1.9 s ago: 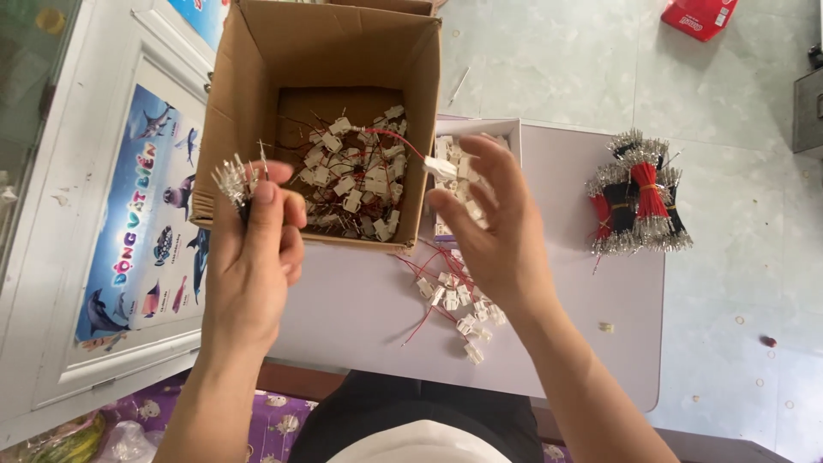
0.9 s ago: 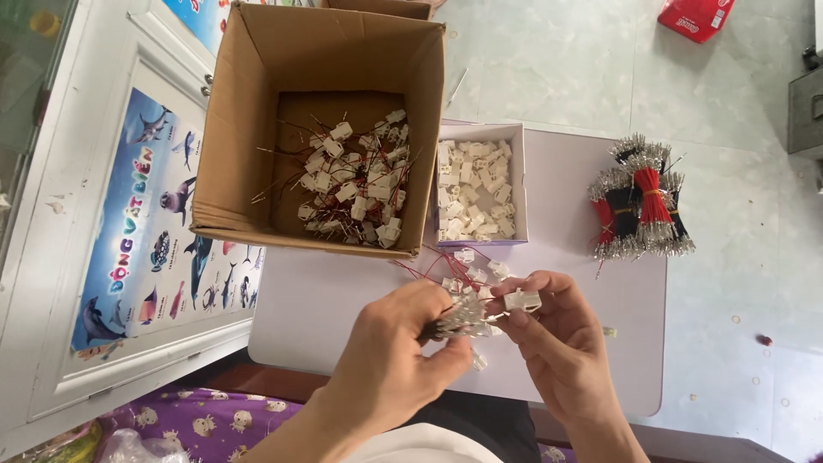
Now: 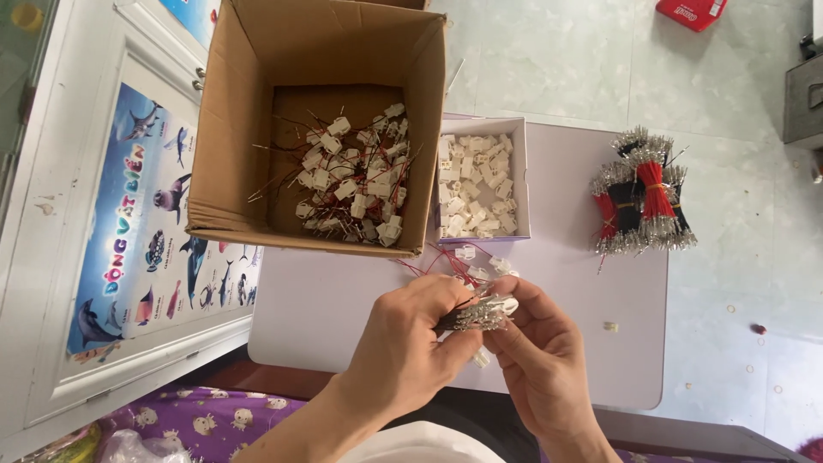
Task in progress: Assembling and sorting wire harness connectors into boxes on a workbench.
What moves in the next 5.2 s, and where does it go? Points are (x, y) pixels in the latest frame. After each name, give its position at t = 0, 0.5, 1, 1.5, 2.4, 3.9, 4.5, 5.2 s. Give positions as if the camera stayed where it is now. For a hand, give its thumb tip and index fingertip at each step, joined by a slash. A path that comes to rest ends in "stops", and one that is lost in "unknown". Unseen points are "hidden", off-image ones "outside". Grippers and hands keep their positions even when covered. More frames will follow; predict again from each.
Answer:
bundle of black wires with metal terminals: (468, 316) (361, 227) (304, 157) (251, 154) (287, 160) (453, 296) (426, 289) (413, 206)
white connector with red wire: hidden hidden (292, 294) (319, 275) (394, 221) (470, 249) (459, 260) hidden
white connector with red wire: (505, 306) (457, 238) (353, 162) (314, 200) hidden hidden hidden hidden
left hand: (476, 326)/(469, 306) (417, 256)/(422, 262) (318, 160)/(333, 172) (275, 145)/(315, 166) (303, 150)/(336, 192) (430, 280)/(444, 256) (436, 276)/(435, 263) (382, 211)/(390, 213)
right hand: (503, 318)/(497, 286) (421, 310)/(416, 268) (370, 328)/(348, 317) (339, 327)/(322, 306) (386, 227)/(375, 206) (487, 219)/(463, 238) (468, 226)/(449, 256) (433, 301)/(448, 285)

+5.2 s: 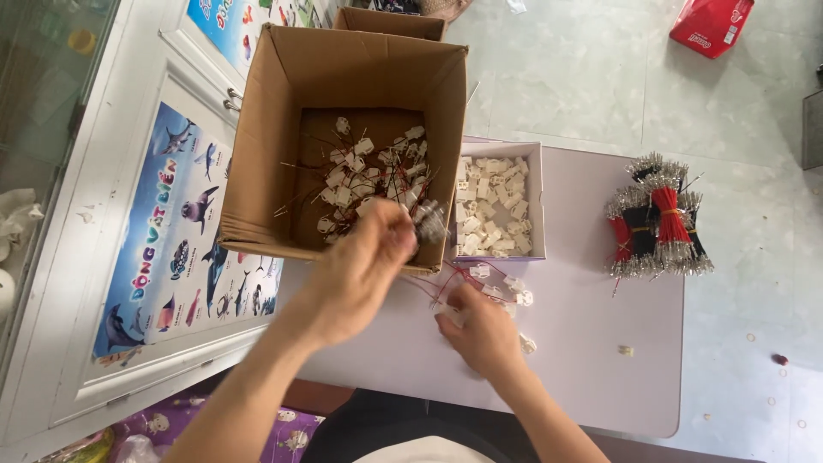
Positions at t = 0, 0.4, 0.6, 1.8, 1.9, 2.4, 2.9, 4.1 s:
bundle of black wires with metal terminals: (422, 226) (433, 281) (435, 286) (428, 277) (438, 284) (431, 274) (465, 311) (392, 185)
white connector with red wire: (450, 313) (498, 306) (498, 313) (495, 317) (501, 320) (490, 317) (511, 321) (387, 242)
left hand: (392, 231)/(400, 233) (460, 299)/(447, 314) (462, 312)/(455, 318) (459, 315)/(452, 310) (460, 316)/(450, 310) (449, 299)/(441, 297) (465, 332)/(465, 311) (386, 199)/(399, 194)
right hand: (439, 318)/(454, 302) (509, 313)/(498, 305) (512, 309)/(499, 301) (516, 303)/(492, 299) (521, 303)/(496, 300) (487, 322)/(481, 311) (524, 304)/(510, 311) (493, 348)/(491, 326)

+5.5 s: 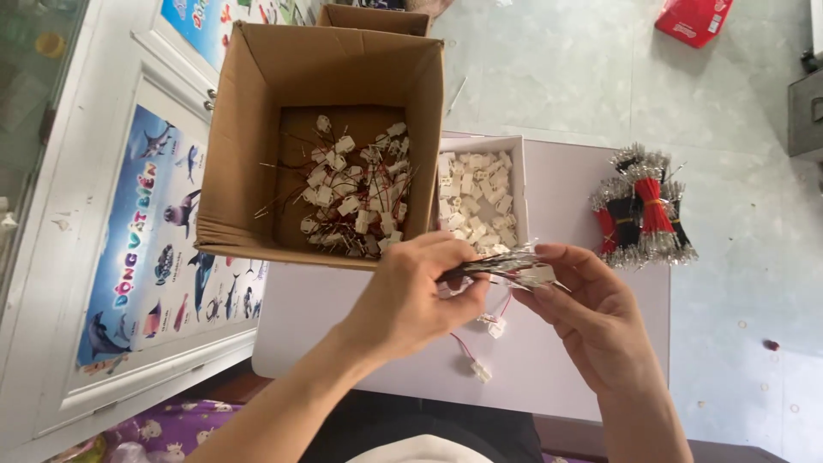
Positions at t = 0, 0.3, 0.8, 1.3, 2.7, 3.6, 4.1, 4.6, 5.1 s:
bundle of black wires with metal terminals: (481, 266) (485, 263) (495, 269) (489, 262) (498, 274) (374, 164) (330, 160) (357, 164) (448, 265)
white connector with red wire: (535, 275) (538, 276) (543, 276) (524, 271) (524, 282) (449, 188) hidden hidden hidden
bunch of white connectors with red wires: hidden hidden hidden hidden hidden (486, 321) (495, 304) (497, 290) (539, 286)
left hand: (485, 284)/(478, 286) (489, 281)/(485, 272) (503, 285)/(496, 269) (495, 275)/(487, 266) (495, 287)/(491, 276) (419, 213)/(421, 210) (337, 176)/(344, 199) (356, 184)/(366, 189) (462, 280)/(460, 286)
right hand: (545, 287)/(540, 253) (550, 285)/(539, 256) (554, 282)/(544, 254) (548, 278)/(534, 258) (536, 284)/(524, 275) (493, 280)/(468, 281) (498, 299)/(483, 282) (500, 281)/(484, 277) (509, 278)/(497, 270)

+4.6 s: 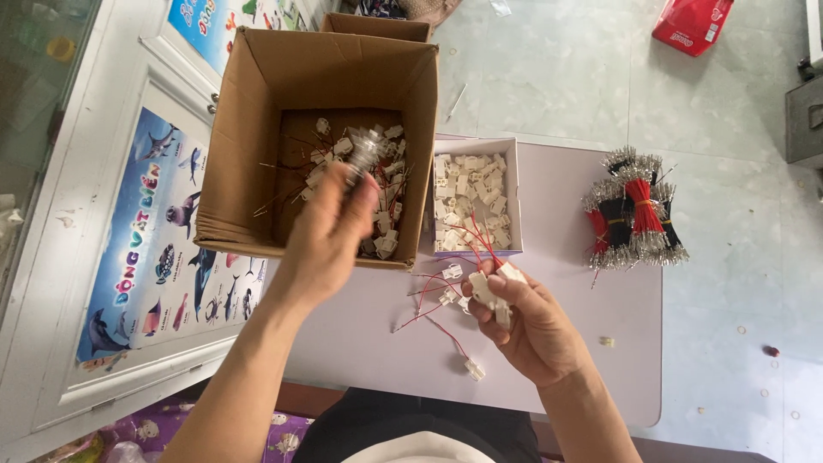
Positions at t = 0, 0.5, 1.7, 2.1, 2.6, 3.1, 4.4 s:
bundle of black wires with metal terminals: (359, 162) (447, 260) (460, 277) (464, 274) (462, 283) stops
bunch of white connectors with red wires: (495, 288) (537, 284) (552, 299) (545, 300) (538, 302) (528, 305) (528, 326)
left hand: (357, 181)/(367, 187) (460, 276)/(458, 282) (457, 296)/(441, 315) (474, 290)/(457, 310) (470, 300)/(468, 290) (471, 292)/(464, 288) (467, 298)/(449, 310)
right hand: (499, 280)/(483, 275) (507, 276)/(495, 268) (536, 280)/(516, 273) (517, 280)/(506, 276) (513, 285)/(507, 276) (504, 280)/(492, 274) (545, 264)/(504, 267)

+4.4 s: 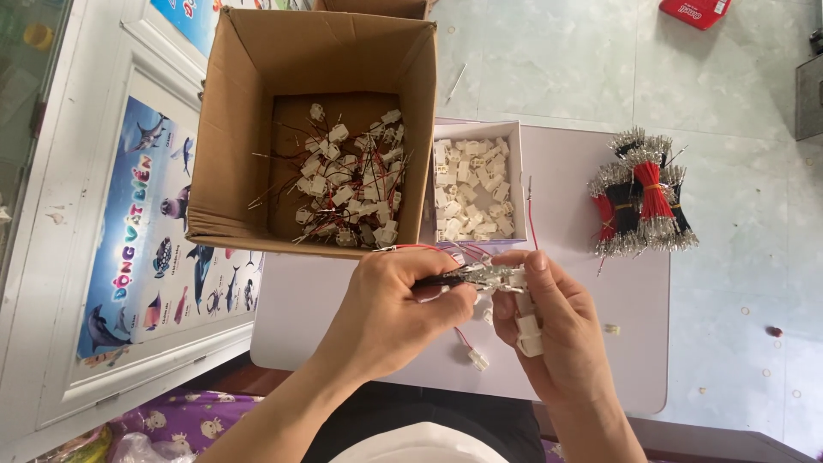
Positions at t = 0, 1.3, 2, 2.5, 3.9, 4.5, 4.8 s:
bundle of black wires with metal terminals: (453, 277) (436, 260) (455, 273) (371, 195) (414, 268) (416, 263) (423, 266)
bunch of white connectors with red wires: (526, 322) (504, 321) (495, 326) (529, 305) (502, 306) stops
left hand: (463, 295)/(445, 307) (459, 274)/(436, 307) (459, 288)/(448, 306) (366, 202)/(370, 216) (441, 292)/(432, 291) (437, 283)/(418, 294) (445, 285)/(422, 296)
right hand: (543, 257)/(502, 261) (511, 271)/(498, 267) (493, 278)/(484, 275) (541, 250)/(522, 247) (484, 303)/(479, 276) (497, 294)/(487, 278) (490, 293)/(477, 276)

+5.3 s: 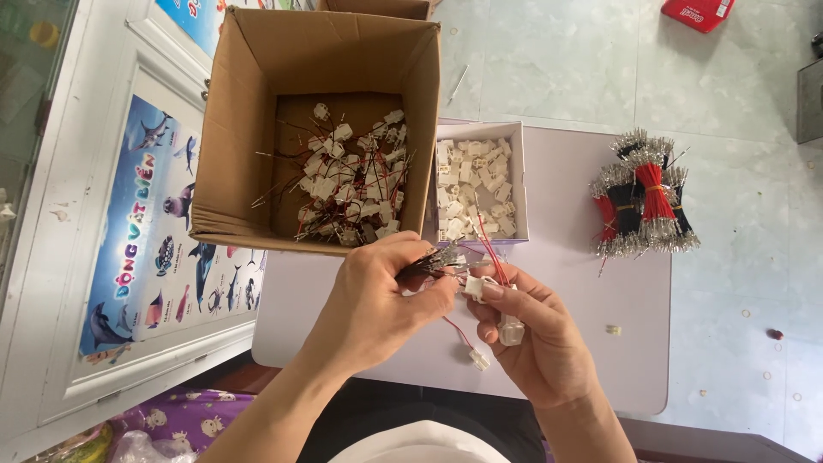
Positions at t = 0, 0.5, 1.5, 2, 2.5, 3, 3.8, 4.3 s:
bundle of black wires with metal terminals: (426, 265) (417, 263) (439, 316) (331, 178) (439, 258) (447, 264) (459, 268) (444, 266)
bunch of white connectors with red wires: (504, 309) (510, 306) (505, 313) (496, 300) (496, 303) (499, 303) (503, 285) (481, 286)
left hand: (448, 284)/(430, 291) (445, 283)/(434, 287) (455, 297)/(450, 287) (341, 183)/(348, 205) (442, 259)/(441, 274) (466, 285)/(454, 289) (465, 291)/(455, 286) (462, 283)/(451, 287)
right hand: (497, 289)/(479, 272) (512, 284)/(491, 271) (501, 282)/(483, 270) (506, 293)/(480, 253) (487, 293)/(481, 282) (503, 285)/(486, 273) (508, 282)/(504, 274) (495, 278)/(488, 272)

